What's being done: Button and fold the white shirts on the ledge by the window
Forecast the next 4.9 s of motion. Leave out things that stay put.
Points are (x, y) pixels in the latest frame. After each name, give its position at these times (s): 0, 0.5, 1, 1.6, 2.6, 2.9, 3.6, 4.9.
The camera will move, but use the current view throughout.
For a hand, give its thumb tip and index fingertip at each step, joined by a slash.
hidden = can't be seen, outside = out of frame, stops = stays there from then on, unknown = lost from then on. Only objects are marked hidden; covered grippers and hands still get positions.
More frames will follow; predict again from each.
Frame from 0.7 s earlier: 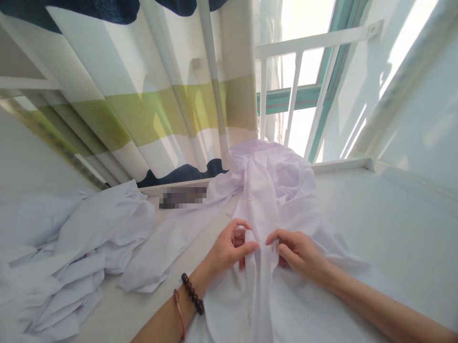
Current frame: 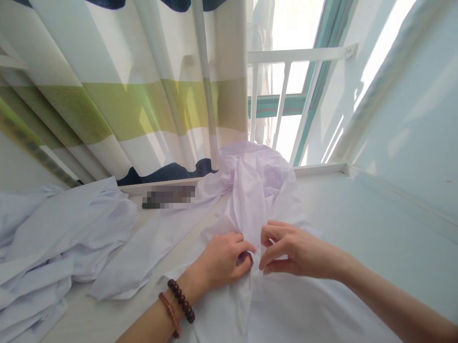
left hand: (246, 256)/(254, 256) (242, 264)/(257, 269) (240, 271)/(252, 269) (257, 269)/(260, 276) (249, 265)/(249, 272) (251, 264)/(245, 268) (250, 267)/(248, 276) (244, 276)/(251, 274)
right hand: (263, 271)/(262, 274) (273, 272)/(264, 275) (267, 272)/(258, 285) (266, 305)/(258, 318) (256, 264)/(250, 265) (254, 263)/(252, 265) (255, 267)/(253, 268) (260, 272)/(260, 269)

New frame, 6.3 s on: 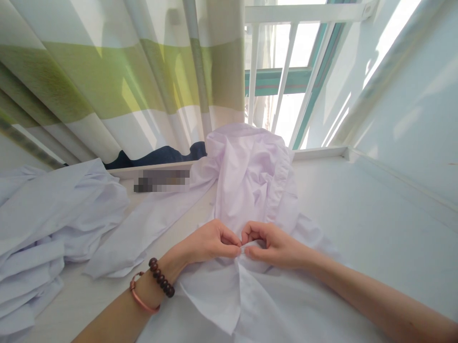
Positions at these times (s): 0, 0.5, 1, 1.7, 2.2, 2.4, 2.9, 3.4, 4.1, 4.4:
left hand: (239, 253)/(229, 259) (242, 253)/(238, 260) (242, 243)/(242, 251) (240, 249)/(242, 244) (238, 251)/(240, 250) (239, 252)/(240, 253) (241, 247)/(236, 241) (243, 244)/(238, 240) (242, 244)/(240, 237) (241, 244)/(239, 242)
right hand: (250, 253)/(244, 247) (250, 255)/(247, 249) (249, 252)/(243, 247) (249, 250)/(247, 249) (250, 250)/(244, 249) (250, 251)/(244, 251) (250, 251)/(247, 253) (253, 241)/(247, 243) (253, 248)/(245, 247) (254, 249)/(244, 248)

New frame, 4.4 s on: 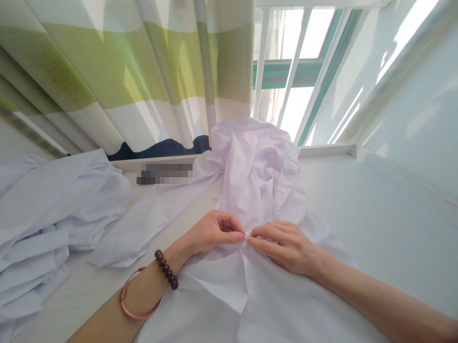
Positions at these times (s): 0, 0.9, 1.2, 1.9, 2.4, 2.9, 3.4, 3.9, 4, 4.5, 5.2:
left hand: (246, 239)/(243, 237) (244, 244)/(243, 241) (244, 245)/(243, 239) (245, 249)/(246, 241) (247, 247)/(247, 239) (247, 254)/(244, 245) (248, 246)/(240, 244) (251, 232)/(234, 235) (251, 232)/(238, 235) (249, 231)/(252, 228) (249, 232)/(250, 231)
right hand: (259, 244)/(249, 243) (259, 247)/(250, 246) (258, 248)/(248, 246) (255, 250)/(250, 252) (260, 251)/(250, 251) (253, 256)/(248, 253) (253, 249)/(252, 249) (255, 239)/(254, 238) (256, 237)/(255, 238) (260, 233)/(256, 236) (260, 232)/(258, 236)

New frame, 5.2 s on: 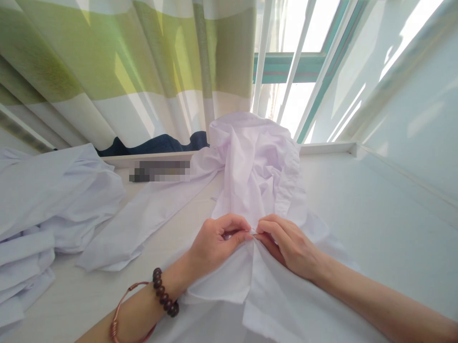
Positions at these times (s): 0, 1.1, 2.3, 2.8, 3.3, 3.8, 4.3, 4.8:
white button-up shirt: (253, 215) (252, 214) (253, 217) (255, 213) (256, 216) (256, 216) (255, 218) (255, 225)
left hand: (249, 234)/(250, 232) (255, 231)/(249, 233) (251, 237)/(249, 235) (250, 231)/(248, 230) (247, 234)/(249, 235) (251, 234)/(248, 232) (250, 229)/(248, 231) (234, 285)/(235, 256)
right hand: (261, 234)/(258, 238) (258, 237)/(259, 235) (262, 239)/(259, 241) (261, 232)/(260, 235) (259, 249)/(253, 255) (256, 245)/(259, 245) (259, 245)/(254, 247) (276, 243)/(269, 215)

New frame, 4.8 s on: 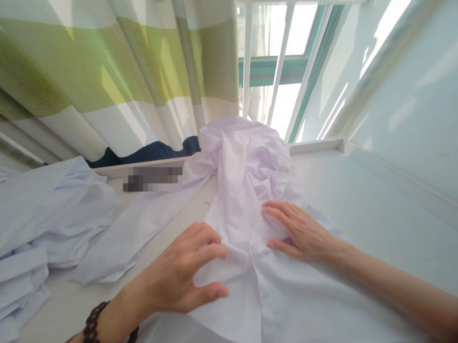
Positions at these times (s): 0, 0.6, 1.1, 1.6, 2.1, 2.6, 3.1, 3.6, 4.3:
white button-up shirt: (248, 227) (253, 235) (252, 232) (258, 229) (268, 220) (267, 219) (266, 221) (263, 221) (261, 216)
left hand: (228, 287)/(228, 259) (231, 332)/(226, 338) (237, 206)/(219, 228) (239, 183)/(228, 187) (268, 221)/(265, 220) (262, 219)/(266, 215) (261, 223)/(264, 222) (266, 229)/(265, 231) (260, 229)/(261, 229)
right hand: (269, 242)/(261, 216) (297, 223)/(293, 231) (274, 228)/(270, 219) (291, 210)/(284, 211) (285, 214)/(276, 215) (275, 223)/(266, 226) (272, 227)/(270, 232) (274, 228)/(264, 233) (270, 242)/(261, 249)

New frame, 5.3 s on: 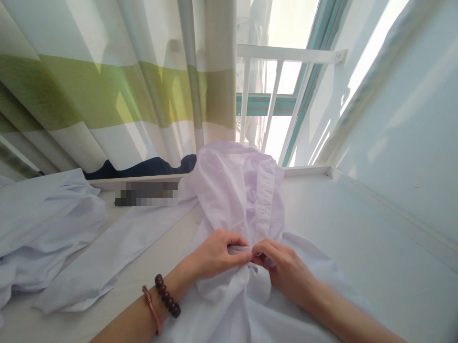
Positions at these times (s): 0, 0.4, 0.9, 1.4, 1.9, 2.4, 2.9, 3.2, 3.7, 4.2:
left hand: (249, 255)/(251, 258) (245, 257)/(248, 253) (243, 259)/(249, 252) (246, 251)/(248, 249) (245, 251)/(247, 251) (248, 258)/(248, 256) (246, 252)/(248, 251) stops
right hand: (256, 258)/(252, 263) (256, 256)/(252, 253) (256, 255)/(252, 251) (253, 254)/(252, 251) (253, 253)/(253, 254) (254, 255)/(252, 256) (251, 254)/(251, 252) (252, 255)/(250, 254) stops

